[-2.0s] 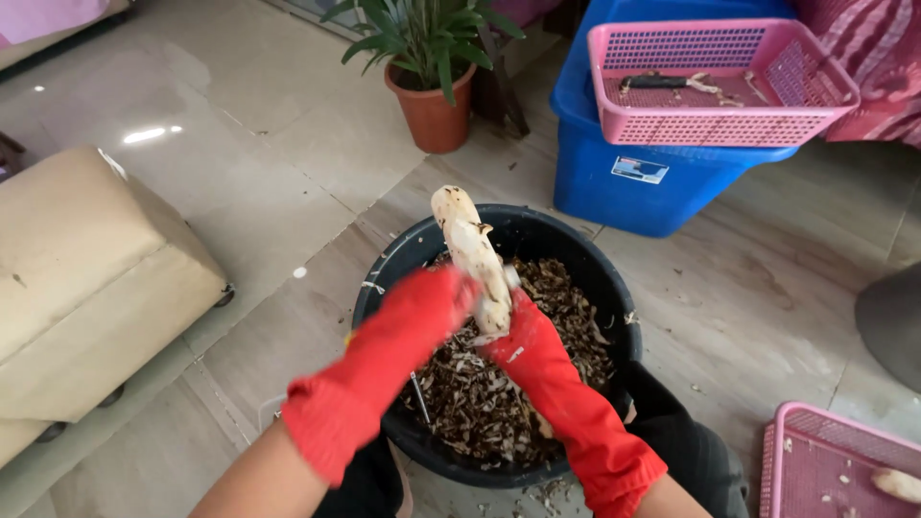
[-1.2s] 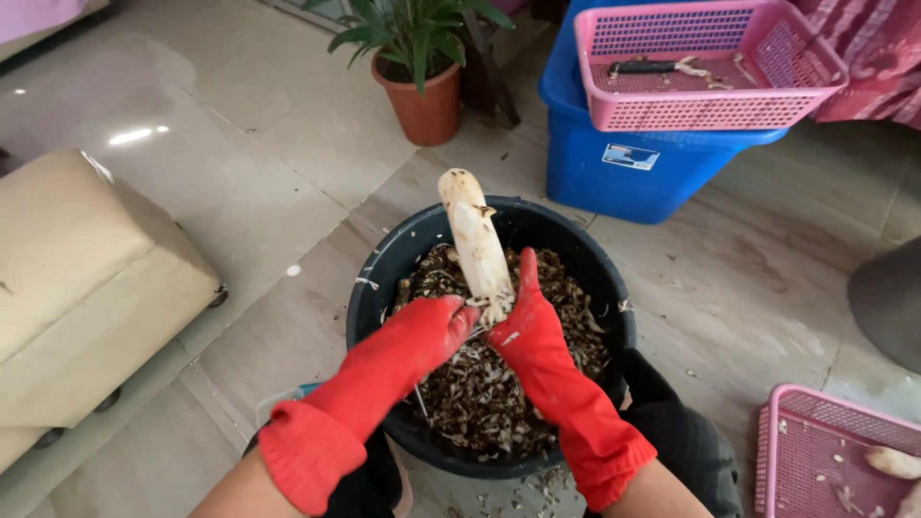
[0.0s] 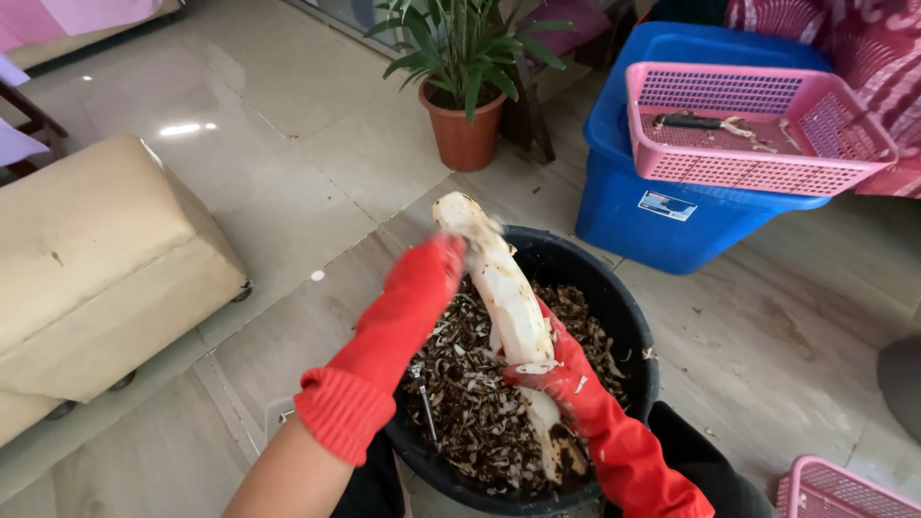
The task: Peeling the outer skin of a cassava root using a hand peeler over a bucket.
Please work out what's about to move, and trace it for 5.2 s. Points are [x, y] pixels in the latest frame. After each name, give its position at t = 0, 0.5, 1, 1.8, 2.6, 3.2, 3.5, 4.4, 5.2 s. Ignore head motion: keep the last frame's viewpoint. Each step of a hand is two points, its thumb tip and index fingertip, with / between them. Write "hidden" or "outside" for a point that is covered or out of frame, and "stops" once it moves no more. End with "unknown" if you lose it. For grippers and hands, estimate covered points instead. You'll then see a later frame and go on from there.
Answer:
long white cassava root: [520, 324] [526, 341] [532, 347] [537, 342] [562, 341] [572, 341] [524, 319] [536, 316] [542, 315]
yellow-handled peeler: [469, 242] [446, 246] [472, 254] [475, 270] [509, 295] [465, 288] [478, 225] [457, 313] [513, 342]
left hand: [451, 240]/[456, 259] [427, 246]/[447, 252] [451, 254]/[468, 261] [451, 262]/[451, 275] [480, 285]/[483, 300] [482, 229]/[481, 234] [520, 220]/[481, 207] [502, 316]/[490, 304] [511, 335]/[499, 336]
right hand: [504, 379]/[522, 292] [514, 389]/[520, 296] [527, 374]/[517, 305] [529, 371]/[525, 316] [589, 319]/[539, 322] [603, 314]/[521, 298] [520, 351]/[515, 316] [534, 358]/[524, 331] [540, 359]/[537, 325]

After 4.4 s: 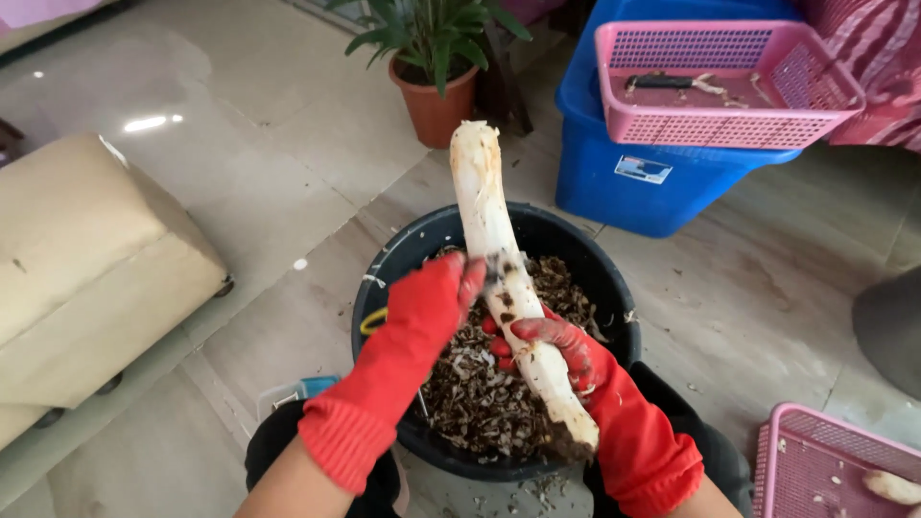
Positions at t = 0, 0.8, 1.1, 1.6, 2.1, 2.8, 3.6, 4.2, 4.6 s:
long white cassava root: [511, 291] [518, 289] [515, 278] [513, 285] [530, 304] [543, 291] [549, 273] stops
yellow-handled peeler: [432, 294] [490, 318] [442, 315] [511, 341] [460, 311] [463, 321] [455, 306] [462, 312] [473, 349]
left hand: [476, 293]/[465, 282] [487, 311]/[477, 313] [494, 288]/[478, 295] [502, 330]/[500, 343] [502, 299]/[484, 301] [500, 310]/[492, 317] [508, 302]/[484, 310] [509, 304]/[489, 310] [524, 338]/[511, 343]
right hand: [510, 332]/[500, 307] [517, 333]/[514, 300] [548, 288]/[501, 312] [534, 293]/[509, 293] [541, 277]/[496, 287] [562, 282]/[514, 268] [548, 239]/[564, 231] [541, 230]/[552, 229] [560, 244]/[560, 238]

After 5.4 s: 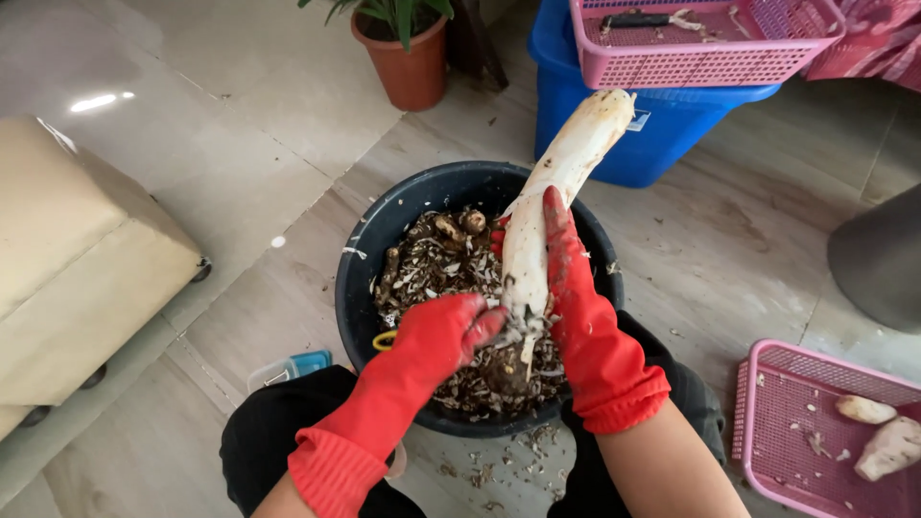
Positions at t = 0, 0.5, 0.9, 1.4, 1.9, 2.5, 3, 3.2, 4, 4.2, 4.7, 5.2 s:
long white cassava root: [527, 239] [526, 241] [531, 232] [530, 242] [533, 244] [532, 238] [529, 244] [532, 245] [545, 240] [549, 238] [557, 246] [575, 245]
yellow-handled peeler: [452, 328] [446, 313] [426, 309] [454, 332] [431, 339] [435, 334] [467, 351] [450, 349] [456, 277] [455, 271] [449, 278] [460, 291]
left hand: [497, 301]/[484, 313] [502, 324]/[474, 334] [483, 320]/[477, 329] [508, 333]/[487, 342] [481, 328]/[468, 332] [496, 332]/[475, 349] [505, 395]/[481, 326] [488, 354]/[464, 315] [501, 312]/[454, 260] [499, 293]/[453, 253] [482, 282]/[443, 267] [479, 278]/[464, 282]
right hand: [557, 197]/[523, 205] [553, 201]/[547, 195] [566, 188]/[515, 191] [543, 189]/[541, 189] [546, 191]/[521, 202] [539, 198]/[525, 205] [536, 198]/[523, 208] [537, 193]/[534, 209] [559, 200]/[535, 219] [555, 199]/[546, 218] [569, 210]/[571, 232] [595, 222]/[611, 261]

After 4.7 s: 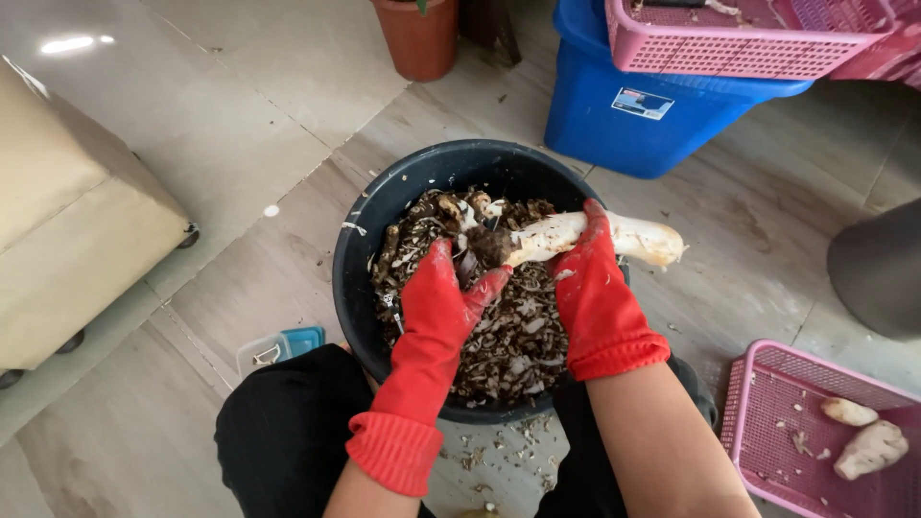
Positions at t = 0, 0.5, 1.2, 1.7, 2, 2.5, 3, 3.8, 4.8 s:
long white cassava root: [573, 235] [592, 235] [554, 238] [556, 234] [566, 237] [572, 221] [582, 196] [577, 196] [575, 212]
yellow-handled peeler: [463, 262] [472, 275] [468, 316] [522, 338] [528, 339] [518, 342] [457, 314] [439, 289] [418, 311]
left hand: [500, 269]/[457, 250] [494, 264]/[476, 266] [486, 262]/[487, 252] [576, 395]/[560, 260] [569, 376]/[561, 266] [530, 344]/[551, 283] [529, 346]/[537, 250] [520, 362]/[508, 287] [481, 339]/[496, 290]
right hand: [591, 198]/[587, 221] [617, 213]/[626, 254] [570, 189]/[546, 207] [576, 168]/[530, 175] [585, 164]/[542, 173] [596, 158]/[558, 170] [596, 163]/[578, 167] [566, 169]/[608, 184] [575, 178]/[614, 202]

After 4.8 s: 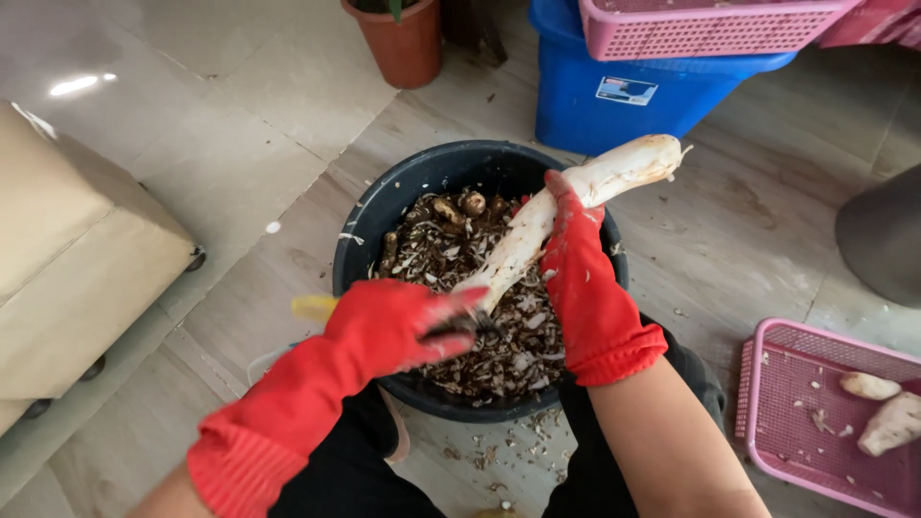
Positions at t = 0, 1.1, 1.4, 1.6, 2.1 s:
long white cassava root: [554, 206] [485, 210] [480, 204] [492, 207] [509, 199]
yellow-handled peeler: [400, 317] [432, 298] [420, 284] [419, 287] [413, 290]
left hand: [463, 339]/[477, 290] [472, 270]/[471, 239] [471, 268]/[470, 226] [475, 270]/[474, 238] [481, 270]/[450, 283]
right hand: [549, 172]/[595, 193] [463, 227]/[484, 186] [473, 190]/[476, 181] [495, 201]/[464, 219] [492, 198]/[487, 198]

